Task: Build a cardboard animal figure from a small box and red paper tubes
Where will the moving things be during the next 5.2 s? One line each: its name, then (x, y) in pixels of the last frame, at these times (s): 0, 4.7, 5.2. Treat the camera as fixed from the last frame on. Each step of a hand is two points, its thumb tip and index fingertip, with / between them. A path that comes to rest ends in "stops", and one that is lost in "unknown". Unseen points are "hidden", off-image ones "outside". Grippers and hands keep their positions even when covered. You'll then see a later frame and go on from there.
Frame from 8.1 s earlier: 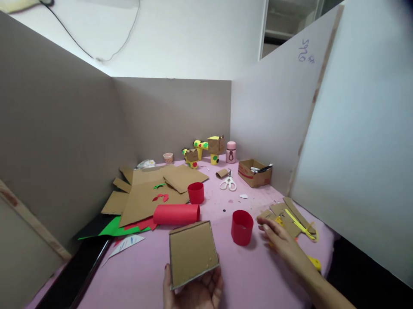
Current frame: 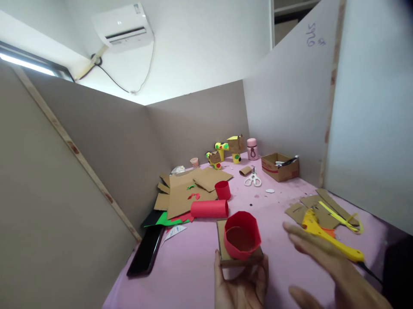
small cardboard box with drawn face: (239, 247) (283, 267) (284, 269)
short red paper tube: (242, 235) (273, 280) (274, 284)
right hand: (291, 262)/(290, 227) (291, 246)/(264, 248) (295, 246)/(268, 238)

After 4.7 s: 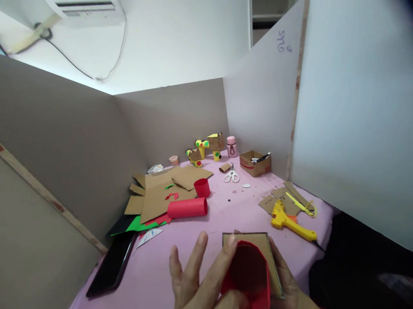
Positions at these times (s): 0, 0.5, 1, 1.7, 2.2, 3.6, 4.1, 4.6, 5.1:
small cardboard box with drawn face: (255, 260) (256, 262) (252, 255) (251, 256) (252, 258) (258, 260) (255, 256) (253, 233) (223, 224)
short red paper tube: (246, 275) (247, 278) (238, 261) (227, 262) (228, 266) (248, 273) (232, 275) (222, 263) (218, 255)
right hand: (262, 239)/(239, 244) (266, 238)/(243, 234) (258, 234)/(236, 241) (257, 233)/(241, 232) (259, 232)/(241, 230) (269, 235)/(248, 226) (274, 238)/(252, 219) (265, 241)/(255, 187) (227, 239)/(207, 189)

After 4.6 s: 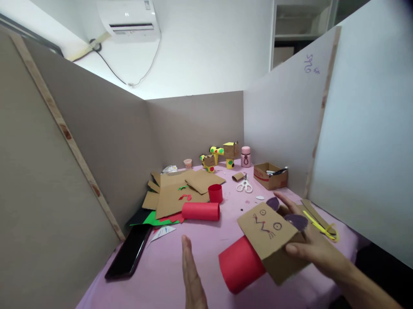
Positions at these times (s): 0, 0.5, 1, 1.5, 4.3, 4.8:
small cardboard box with drawn face: (274, 240) (239, 228) (233, 239) (234, 232) (240, 226) (241, 227)
short red paper tube: (241, 264) (239, 256) (239, 267) (232, 258) (241, 253) (240, 254)
left hand: (230, 295)/(186, 248) (223, 297)/(203, 260) (237, 296)/(209, 252) (238, 262)/(210, 224) unknown
right hand: (289, 248)/(275, 196) (244, 243)/(227, 192) (249, 264)/(220, 213) (249, 229)/(238, 192) (263, 221)/(248, 207) (264, 222)/(248, 208)

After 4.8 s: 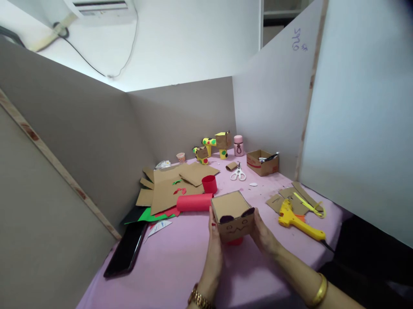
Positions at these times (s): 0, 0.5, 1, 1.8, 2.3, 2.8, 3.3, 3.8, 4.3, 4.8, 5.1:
right hand: (255, 208)/(240, 197) (265, 210)/(253, 196) (265, 249)/(263, 232) (264, 222)/(262, 200) (231, 242)/(265, 208) (227, 241)/(266, 206) (233, 233)/(269, 200) (235, 235)/(271, 199) (234, 231)/(270, 199) (237, 235)/(272, 199) (239, 230)/(271, 198)

